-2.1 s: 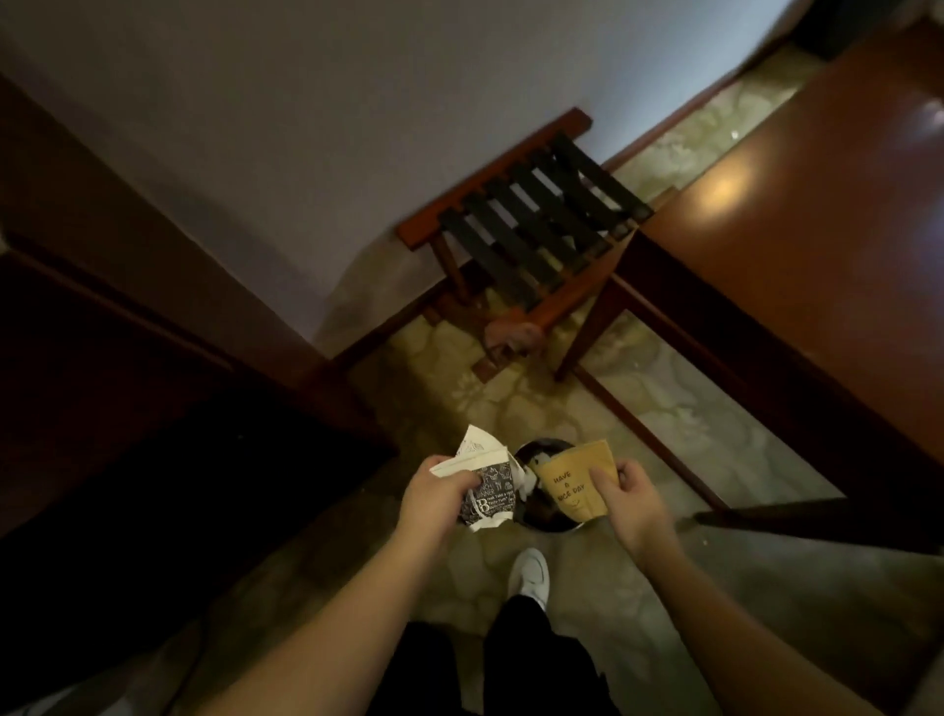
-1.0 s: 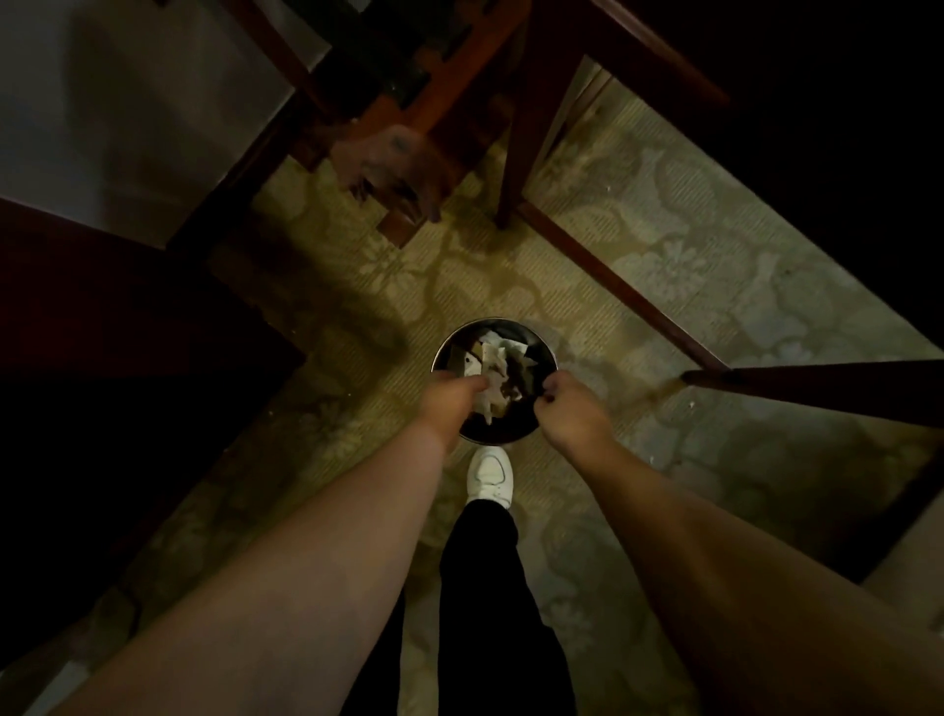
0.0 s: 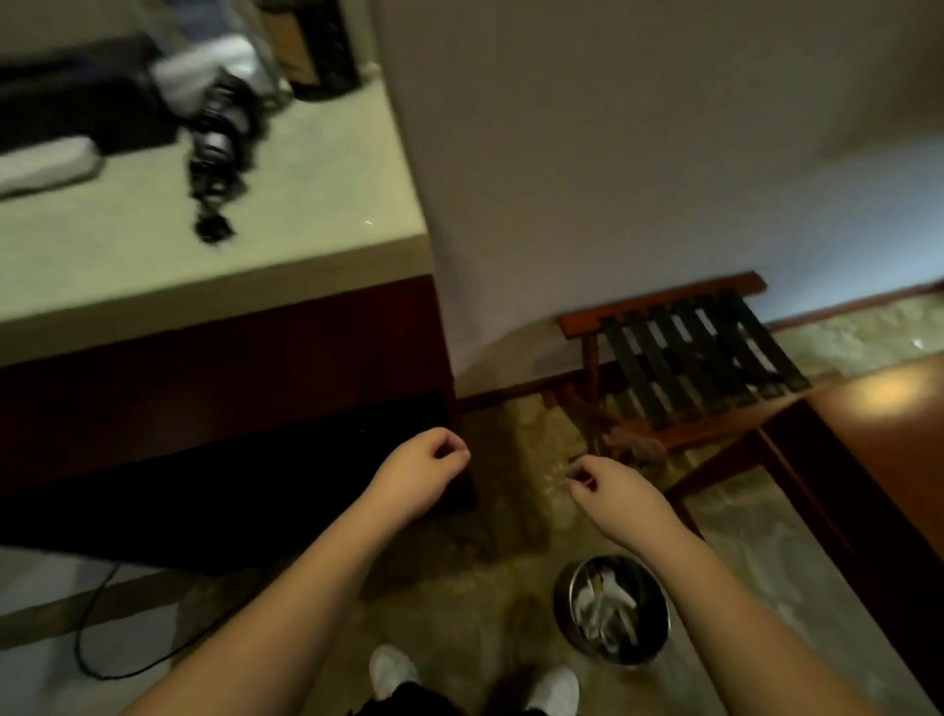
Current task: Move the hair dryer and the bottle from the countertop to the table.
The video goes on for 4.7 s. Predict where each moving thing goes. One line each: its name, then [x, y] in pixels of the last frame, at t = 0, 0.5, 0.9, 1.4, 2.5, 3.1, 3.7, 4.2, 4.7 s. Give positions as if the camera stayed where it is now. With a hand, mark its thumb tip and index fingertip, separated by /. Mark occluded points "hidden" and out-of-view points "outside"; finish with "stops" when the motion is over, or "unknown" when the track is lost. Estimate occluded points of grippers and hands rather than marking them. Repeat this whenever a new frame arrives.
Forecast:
silver hair dryer with black cord: [218, 97] [218, 97] [218, 97] [210, 84] [169, 20] [334, 74] [750, 307] outside outside
red-capped bottle of dark liquid: [310, 41] [310, 41] [310, 41] outside outside [537, 125] [839, 439] outside outside
left hand: [471, 447]/[475, 452] [131, 327]/[147, 336] [28, 73]/[59, 99] [189, 87]/[198, 105] [145, 46]/[170, 80] [279, 150]/[288, 169] [766, 360]/[744, 355] outside outside
right hand: [563, 476]/[563, 476] [331, 319]/[325, 324] [211, 46]/[214, 60] outside outside [500, 95]/[481, 93] [903, 461]/[891, 456] outside outside

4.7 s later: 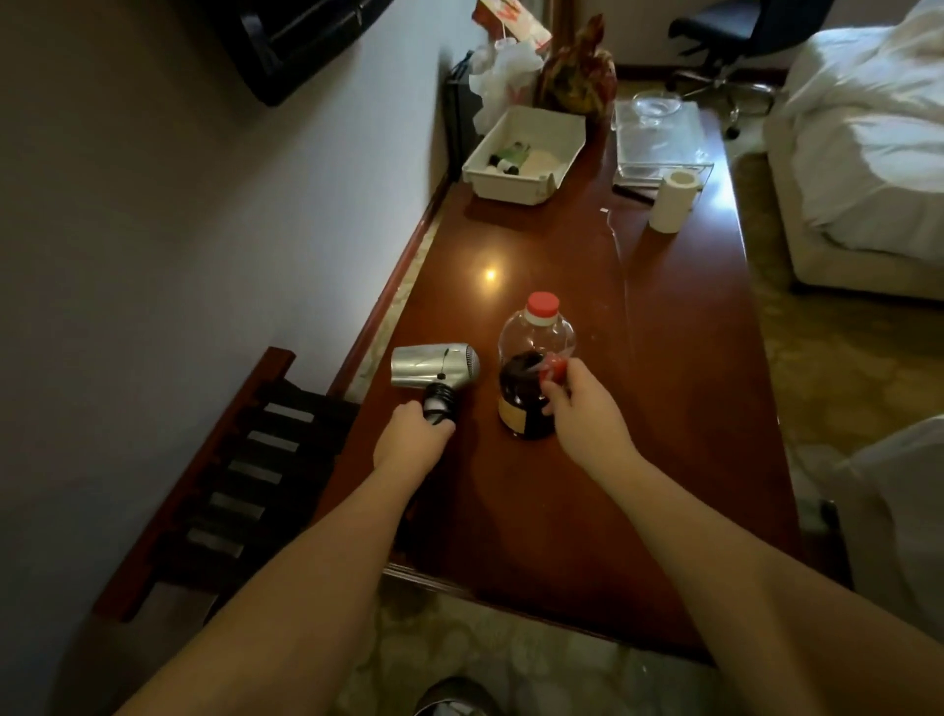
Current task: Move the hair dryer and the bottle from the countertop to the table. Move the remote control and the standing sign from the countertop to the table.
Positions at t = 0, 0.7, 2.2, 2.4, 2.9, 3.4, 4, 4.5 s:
silver hair dryer with black cord: [437, 381] [446, 297] hidden hidden hidden hidden hidden hidden
red-capped bottle of dark liquid: [533, 369] [511, 278] hidden hidden hidden hidden hidden hidden
left hand: [450, 418]/[430, 420] [459, 330]/[431, 324] unknown
right hand: [550, 379]/[541, 380] [521, 287]/[522, 274] outside unknown

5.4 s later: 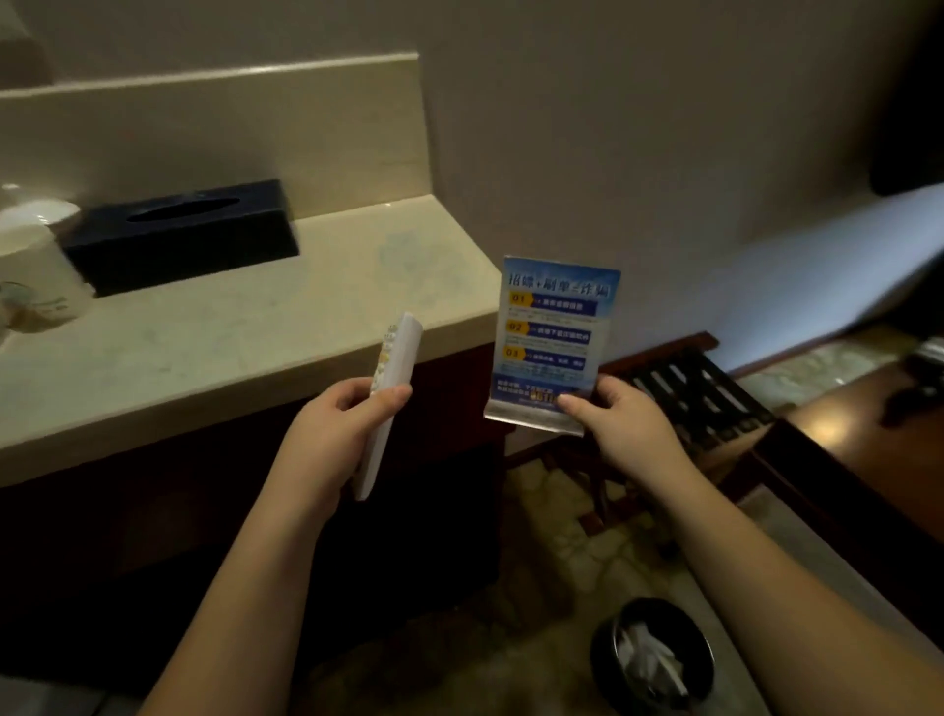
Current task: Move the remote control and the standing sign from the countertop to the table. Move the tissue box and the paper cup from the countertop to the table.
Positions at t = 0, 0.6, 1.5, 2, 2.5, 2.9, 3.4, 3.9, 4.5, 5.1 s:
white remote control: [386, 402] [716, 465] outside outside outside outside outside stops
blue standing sign: [550, 345] [885, 490] outside outside outside outside stops
left hand: [411, 383]/[401, 385] [774, 467]/[723, 441] outside outside outside outside outside outside [792, 496]/[772, 490] [391, 508]/[389, 498]
right hand: [561, 390]/[561, 380] [881, 534]/[873, 524] outside outside outside outside outside outside [886, 531]/[861, 516] [540, 465]/[524, 449]

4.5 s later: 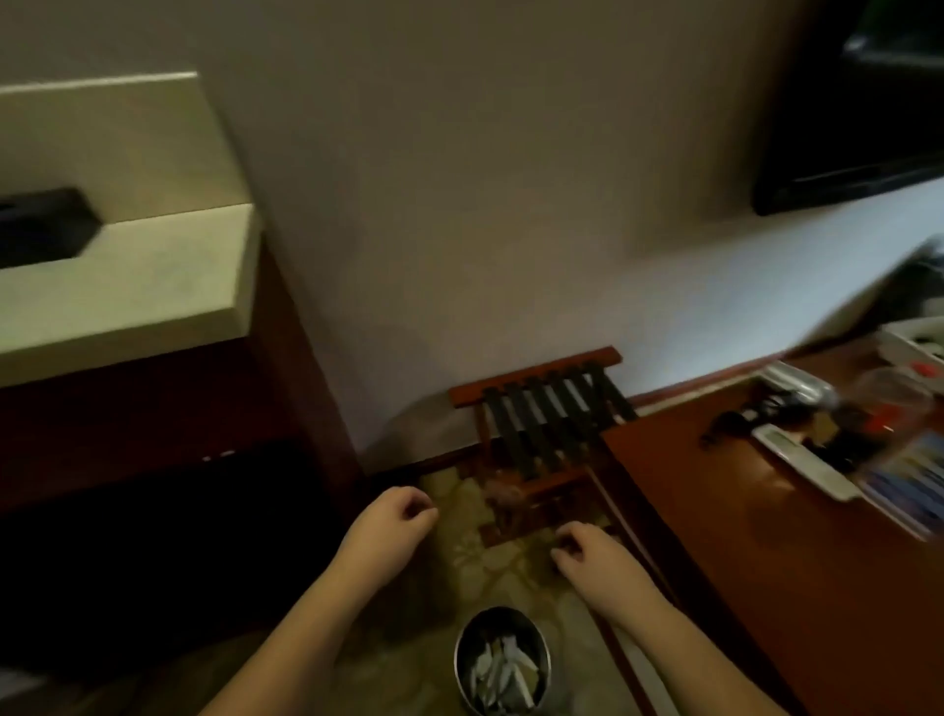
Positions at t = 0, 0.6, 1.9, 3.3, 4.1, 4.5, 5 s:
dark blue tissue box: [41, 226] [41, 226] [46, 255] [66, 231] [336, 409] [518, 508] [728, 615]
white paper cup: hidden outside outside outside outside [331, 452] [619, 497]
left hand: [439, 500]/[437, 495] outside outside outside [20, 418]/[11, 422] [341, 456]/[330, 458] [609, 507]/[597, 503]
right hand: [547, 541]/[548, 526] [155, 456]/[162, 442] outside/[13, 203] outside/[16, 211] [307, 491]/[346, 428] [532, 584]/[566, 524] [755, 712]/[794, 656]

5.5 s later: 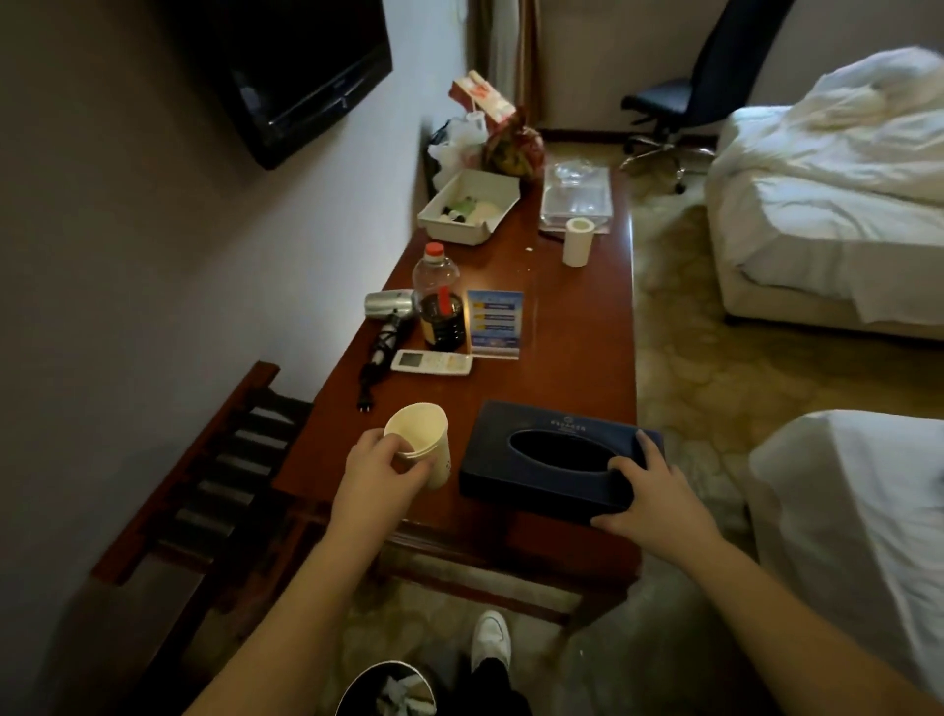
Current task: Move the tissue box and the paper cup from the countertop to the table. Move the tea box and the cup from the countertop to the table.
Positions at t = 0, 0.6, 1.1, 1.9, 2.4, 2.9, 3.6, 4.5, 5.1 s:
dark blue tissue box: [558, 461] [582, 364] [579, 346] [575, 340] [569, 362] [569, 362] hidden hidden hidden
white paper cup: [420, 443] [482, 375] [490, 360] stops
left hand: [429, 457]/[414, 450] [479, 385]/[477, 379] [486, 371]/[485, 366] [476, 376]/[468, 359] [382, 501]/[373, 491] outside unknown
right hand: [590, 518]/[602, 460] [601, 405]/[618, 374] [603, 383]/[615, 354] [597, 367]/[608, 345] [504, 452]/[505, 440] [306, 663]/[311, 631] unknown

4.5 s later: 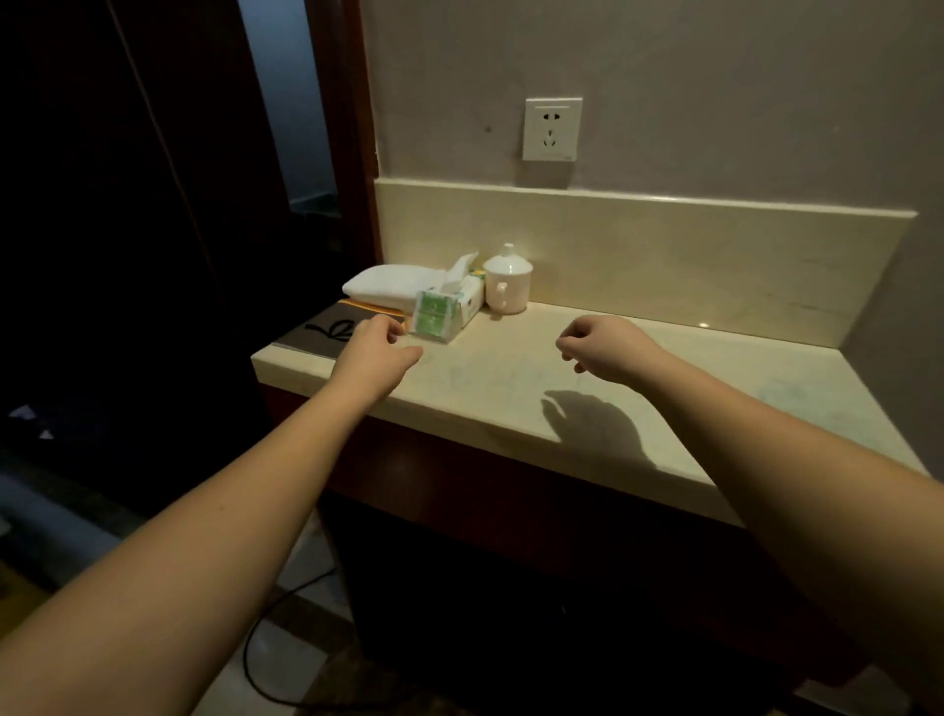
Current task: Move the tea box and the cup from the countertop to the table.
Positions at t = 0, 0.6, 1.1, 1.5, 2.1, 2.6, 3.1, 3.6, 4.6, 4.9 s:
clear box of green tea bags: [434, 314] [438, 314] [442, 316] [445, 321] [433, 306] [460, 364] [640, 514] outside hidden hidden
white lidded ceramic cup: [507, 282] [507, 282] [508, 280] [509, 282] [524, 277] [593, 348] [825, 554] outside hidden hidden
left hand: [419, 343]/[400, 328] [442, 312]/[412, 286] [442, 321]/[422, 299] [442, 331]/[433, 309] [432, 314]/[415, 293] [457, 380]/[444, 347] [637, 551]/[622, 477] outside unknown
right hand: [563, 340]/[559, 351] [501, 282]/[502, 302] [499, 289]/[500, 304] [505, 297]/[503, 301] [535, 295]/[531, 298] [608, 360]/[602, 386] [874, 608]/[845, 637] outside unknown

